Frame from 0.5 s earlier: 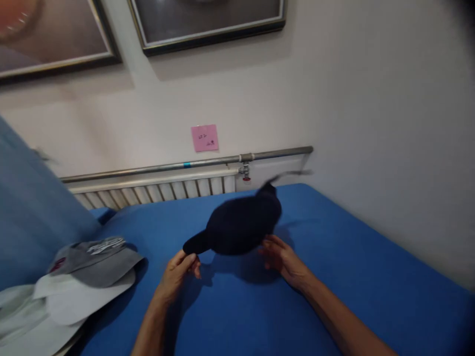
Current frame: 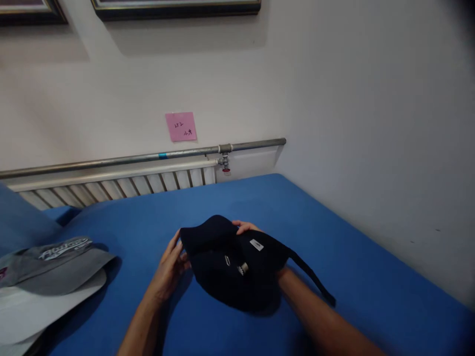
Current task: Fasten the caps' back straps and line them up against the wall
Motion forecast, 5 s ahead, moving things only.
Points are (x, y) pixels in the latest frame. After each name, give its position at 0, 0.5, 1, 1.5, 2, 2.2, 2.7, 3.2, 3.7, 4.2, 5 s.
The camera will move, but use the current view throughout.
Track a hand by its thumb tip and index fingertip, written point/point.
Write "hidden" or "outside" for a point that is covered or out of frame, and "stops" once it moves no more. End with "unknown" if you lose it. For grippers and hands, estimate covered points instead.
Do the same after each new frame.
navy baseball cap: (234, 263) (233, 251) (229, 253) (212, 251) (218, 258) (219, 263) (217, 262) (221, 254) (220, 262) stops
left hand: (185, 240)/(183, 229) (214, 259)/(214, 240) (210, 271)/(208, 276) (189, 251)/(189, 252) (193, 264)/(200, 260) (203, 273)/(210, 273) (205, 275)/(208, 281) (214, 279)/(213, 287) (207, 274)/(212, 272) (204, 269)/(206, 274) (206, 269)/(207, 278)
right hand: (247, 239)/(239, 235) (245, 232)/(240, 228) (243, 234)/(238, 232) (228, 272)/(219, 263) (238, 243)/(236, 250) (233, 247)/(236, 251) (232, 272)/(233, 277) (229, 275)/(212, 272) (226, 258)/(227, 260) (224, 269)/(225, 271) (220, 274)/(222, 275)

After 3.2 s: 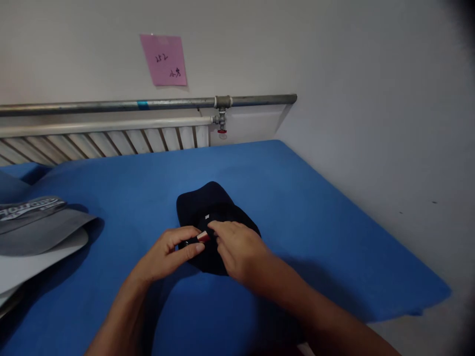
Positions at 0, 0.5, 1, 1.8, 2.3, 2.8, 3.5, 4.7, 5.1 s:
left hand: (203, 243)/(202, 251) (195, 239)/(201, 237) (192, 235)/(195, 238) (195, 235)/(195, 242) (196, 237)/(196, 241) (196, 236)/(196, 240) (197, 236)/(196, 240) (200, 235)/(200, 233) (200, 234)/(196, 238)
right hand: (220, 241)/(201, 238) (218, 224)/(218, 226) (214, 235)/(215, 237) (210, 240)/(212, 241) (208, 241)/(211, 242) (209, 242)/(211, 242) (208, 240)/(209, 242) (210, 241)/(207, 236) (215, 242)/(212, 232)

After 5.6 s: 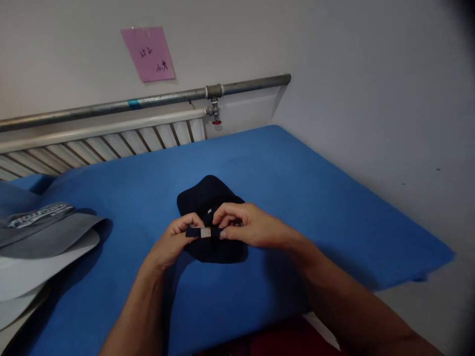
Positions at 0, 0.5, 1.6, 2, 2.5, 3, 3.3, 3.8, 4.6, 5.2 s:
left hand: (204, 229)/(199, 234) (201, 230)/(205, 229) (207, 234)/(203, 242) (206, 234)/(199, 245) (203, 242)/(207, 247) (193, 241)/(201, 241) (200, 243)/(202, 242) (204, 246)/(209, 242) (209, 246)/(213, 244) (208, 225)/(208, 214)
right hand: (221, 236)/(213, 229) (222, 229)/(214, 227) (216, 234)/(216, 235) (207, 242)/(207, 235) (209, 242)/(215, 245) (213, 233)/(220, 237) (215, 232)/(205, 229) (215, 240)/(203, 242) (211, 235)/(205, 241) (216, 221)/(211, 224)

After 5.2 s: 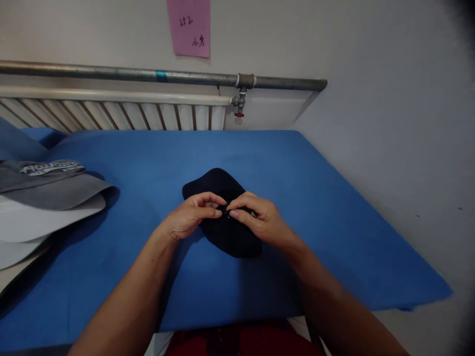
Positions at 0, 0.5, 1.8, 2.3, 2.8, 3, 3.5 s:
left hand: (223, 213)/(224, 203) (224, 214)/(223, 203) (224, 215)/(224, 205) (223, 215)/(222, 205) (224, 219)/(227, 214) (222, 222)/(228, 223) (236, 235)/(228, 241)
right hand: (233, 211)/(228, 212) (235, 213)/(234, 218) (231, 217)/(228, 209) (235, 216)/(232, 212) (236, 217)/(238, 221) (240, 223)/(237, 225) (241, 229)/(236, 225)

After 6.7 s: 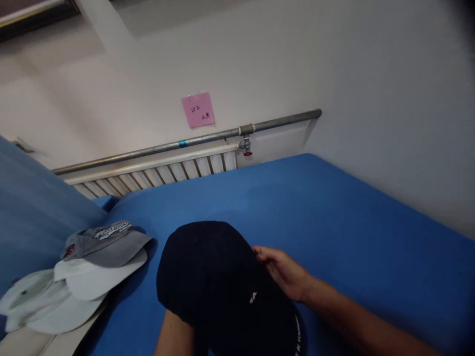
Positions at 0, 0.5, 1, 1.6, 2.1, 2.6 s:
navy baseball cap: (221, 287) (218, 295) (232, 261) (238, 255) (242, 260) (258, 248)
right hand: (258, 260)/(253, 257) (257, 267)/(255, 265) (262, 242)/(260, 241) (264, 233)/(253, 235) (272, 229)/(263, 230) (286, 227)/(277, 214)

